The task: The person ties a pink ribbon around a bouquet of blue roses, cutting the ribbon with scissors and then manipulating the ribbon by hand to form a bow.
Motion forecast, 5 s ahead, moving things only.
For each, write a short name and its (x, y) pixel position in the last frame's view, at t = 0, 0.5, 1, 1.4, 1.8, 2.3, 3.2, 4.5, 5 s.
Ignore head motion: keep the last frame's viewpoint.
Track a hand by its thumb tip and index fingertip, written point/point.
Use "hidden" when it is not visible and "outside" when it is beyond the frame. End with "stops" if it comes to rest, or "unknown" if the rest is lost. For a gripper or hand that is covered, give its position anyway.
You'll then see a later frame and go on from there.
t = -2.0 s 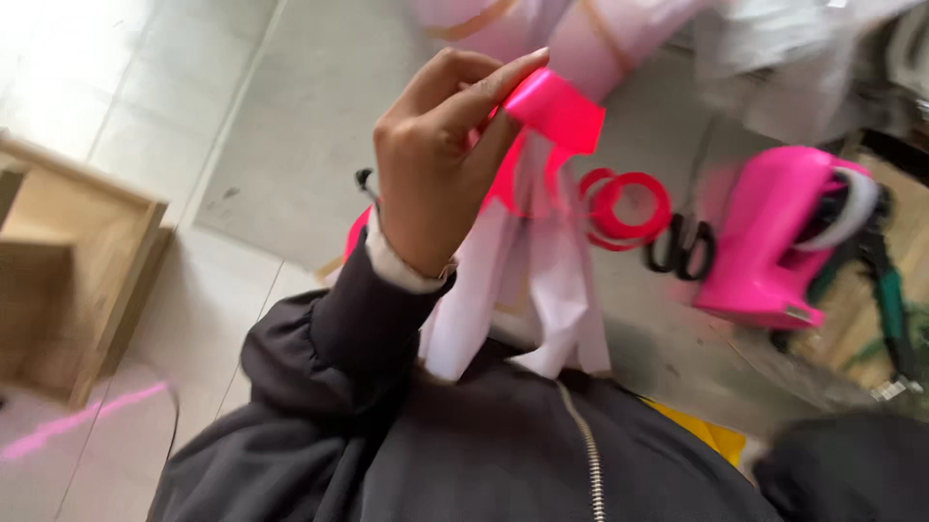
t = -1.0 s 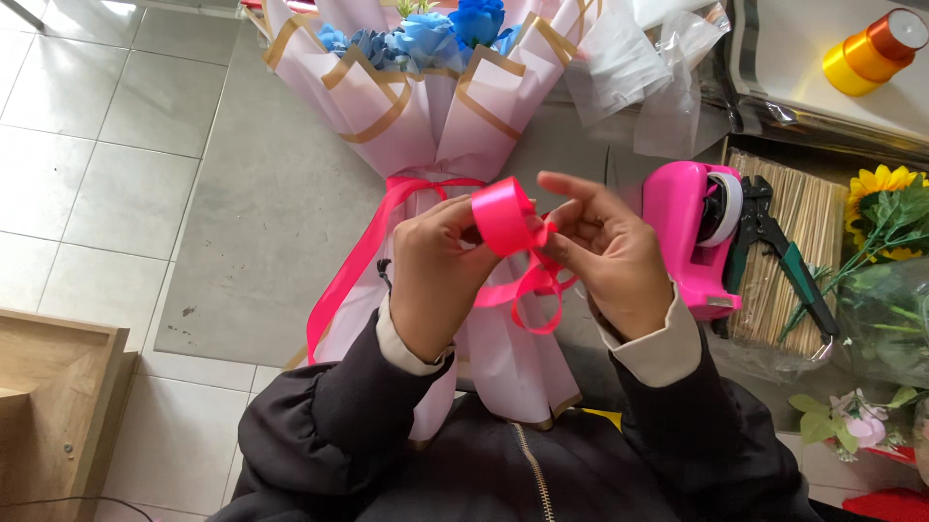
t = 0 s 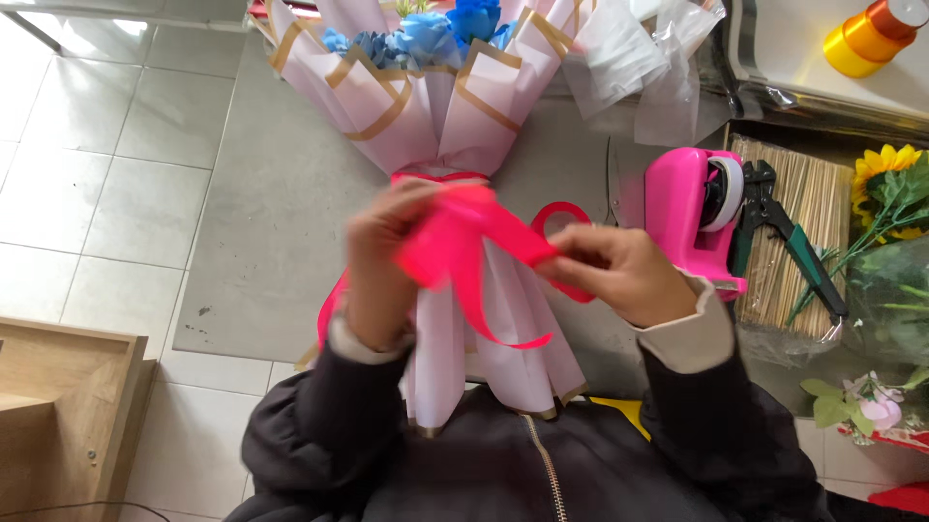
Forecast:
pink ribbon length for the bow: (464, 225) (527, 253) (545, 242) (531, 221) (538, 217) (569, 226) (485, 71) (541, 23) (583, 56)
black-handled scissors: (608, 203) hidden hidden hidden hidden hidden (616, 224) (602, 267) (556, 237)
left hand: (469, 201)/(464, 192) (530, 255)/(515, 232) (545, 240)/(530, 233) (527, 212)/(498, 212) (540, 223)/(512, 211) (566, 264)/(552, 194) (475, 81)/(461, 72) (530, 36)/(525, 33) (570, 68)/(566, 69)
right hand: (543, 271)/(539, 267) (580, 266)/(570, 263) (554, 233)/(554, 206) (546, 283)/(537, 222) (537, 223)/(553, 239) (573, 233)/(571, 236) (597, 244)/(592, 219) (592, 311)/(624, 259) (552, 289)/(588, 232)

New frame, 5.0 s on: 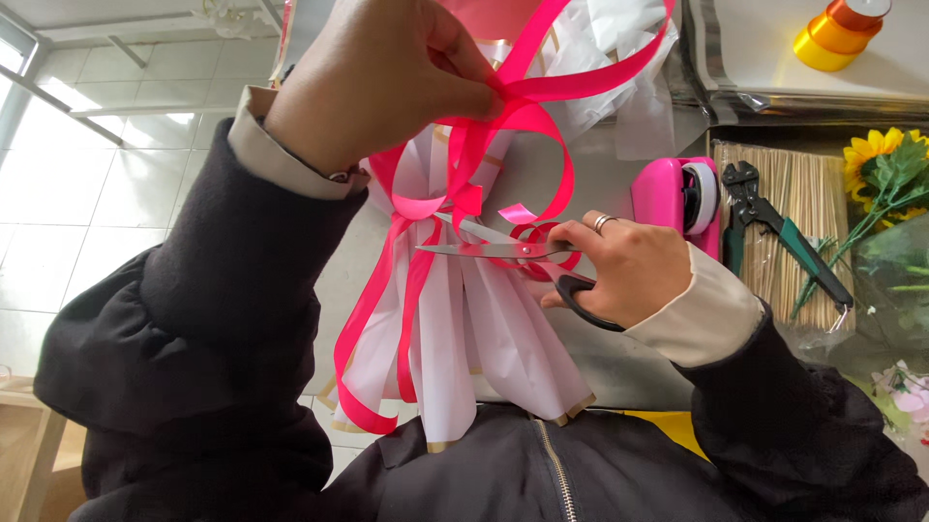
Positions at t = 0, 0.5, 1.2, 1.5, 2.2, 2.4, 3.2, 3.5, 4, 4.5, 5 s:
pink ribbon length for the bow: (501, 99) (521, 97) (523, 191) (575, 238) (560, 244) (560, 242) (551, 274) (532, 282) (524, 252) (539, 252) (564, 260)
black-handled scissors: (530, 252) (534, 252) (595, 249) (587, 234) stops
left hand: (492, 109)/(490, 110) (509, 107)/(495, 106) (516, 193)/(510, 188) (564, 240)/(557, 239) (543, 249)/(547, 244) (547, 249)/(547, 250) (528, 277)/(540, 298) (537, 293)/(526, 293) (527, 280)/(520, 288) (538, 282)/(523, 280) (533, 296)/(528, 293)
right hand: (536, 301)/(561, 245) (569, 268)/(567, 237) (599, 269)/(614, 244) (585, 278)/(581, 209) (576, 264)/(590, 209) (574, 257)/(586, 210) (578, 306)/(565, 307) (545, 290)/(525, 320) (549, 295)/(559, 281) (535, 300)/(548, 291) (572, 289)/(610, 246)

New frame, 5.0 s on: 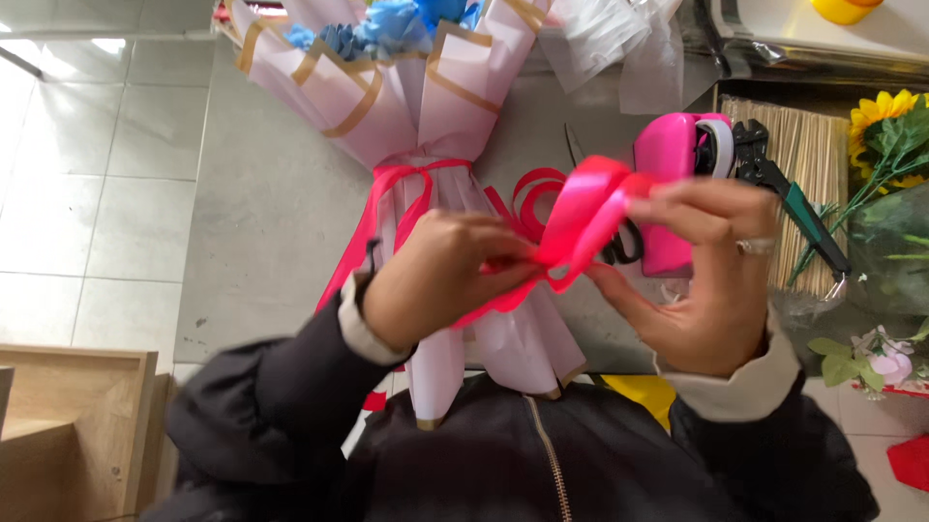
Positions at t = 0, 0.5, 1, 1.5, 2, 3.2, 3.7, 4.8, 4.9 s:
pink ribbon length for the bow: (578, 232) (565, 266) (574, 236) (532, 248) (507, 257) (456, 250) (391, 238) (392, 229) (391, 229)
left hand: (539, 270)/(531, 267) (524, 254)/(514, 271) (573, 290)/(553, 270) (552, 263)/(544, 259) (535, 272)/(531, 267) (476, 248)/(480, 257) (434, 230)/(436, 230) (442, 227)/(429, 218) (438, 226)/(425, 217)
right hand: (586, 265)/(636, 219) (551, 256)/(572, 257) (588, 254)/(596, 255) (567, 264)/(571, 258) (551, 273)/(551, 269) (483, 260)/(489, 257) (432, 232)/(443, 230) (420, 235)/(421, 229) (419, 232)/(420, 228)

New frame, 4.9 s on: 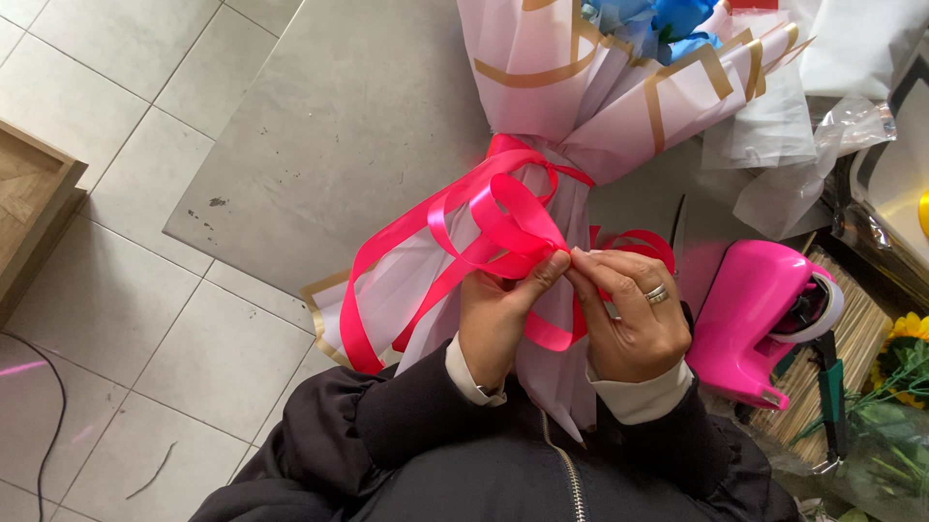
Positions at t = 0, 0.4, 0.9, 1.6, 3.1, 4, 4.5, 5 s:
pink ribbon length for the bow: (523, 232) (712, 174) (493, 214) (524, 142) (506, 162) (508, 144) (518, 148) (549, 195)
pink ribbon tie with long tails: (515, 155) (515, 155) (499, 149) (536, 169) (544, 178) (533, 158) (485, 172) (526, 161)
left hand: (573, 256)/(552, 232) (483, 275)/(495, 278) (456, 128)/(444, 132) (533, 189)/(512, 170) (550, 220)/(534, 206) (541, 169)/(469, 139) (526, 197)/(452, 151) (588, 241)/(604, 209)
right hand: (565, 260)/(573, 259) (762, 177)/(750, 180) (523, 185)/(529, 182) (552, 157)/(557, 156) (544, 171)/(553, 176) (539, 162)/(545, 161) (537, 162)/(543, 160) (607, 222)/(601, 218)

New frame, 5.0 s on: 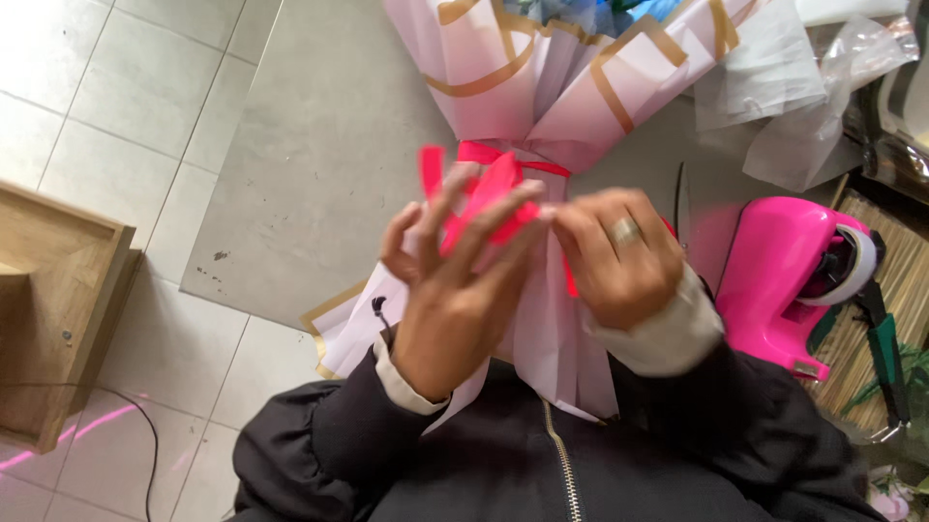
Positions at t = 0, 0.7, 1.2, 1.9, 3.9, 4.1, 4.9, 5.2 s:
pink ribbon length for the bow: (493, 203) (651, 358) (662, 340) (726, 379) (749, 374) (733, 410) (687, 363) (693, 374)
left hand: (537, 244)/(544, 210) (624, 365)/(618, 373) (640, 348)/(637, 358) (706, 380)/(691, 387) (725, 384)/(702, 381) (727, 390)/(718, 405) (713, 385)/(700, 404) (707, 387)/(703, 400)
right hand: (559, 219)/(556, 215) (824, 359)/(826, 355) (830, 381)/(826, 385) (664, 391)/(677, 374) (677, 362)/(687, 362) (686, 385)/(688, 373) (658, 373)/(663, 357) (668, 383)/(672, 368)

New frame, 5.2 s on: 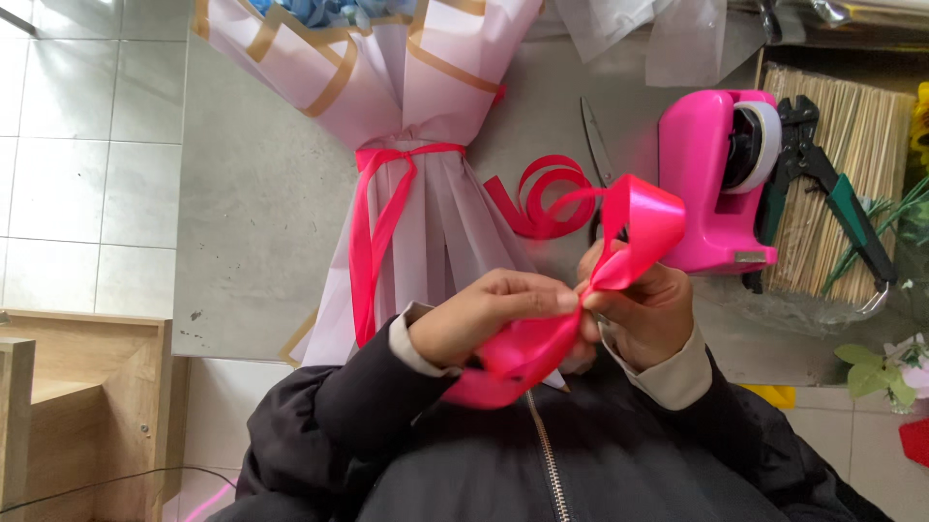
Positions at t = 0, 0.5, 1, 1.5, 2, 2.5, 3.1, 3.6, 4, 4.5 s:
pink ribbon length for the bow: (588, 290) (579, 260) (595, 323) (559, 349) (519, 303) (517, 143) (423, 144) (402, 127) stops
pink ribbon tie with long tails: (383, 164) (383, 164) (383, 164) (383, 164) (383, 164) (387, 199) (387, 153) (392, 150) (405, 153) (404, 151)
left hand: (575, 295)/(589, 311) (556, 284)/(556, 268) (548, 340)/(551, 331) (540, 381)/(537, 368) (477, 322)/(453, 285) (368, 194)/(389, 206) (372, 183)/(382, 179) (375, 151)/(384, 152) (375, 146)/(385, 145) (374, 147)/(388, 142)
right hand: (581, 307)/(588, 293) (561, 305)/(557, 286) (730, 334)/(664, 216) (571, 308)/(635, 312) (494, 329)/(484, 301) (535, 147)/(530, 129) (421, 148)/(435, 121) (418, 188)/(456, 191) (441, 185)/(455, 176) (540, 238)/(528, 230)

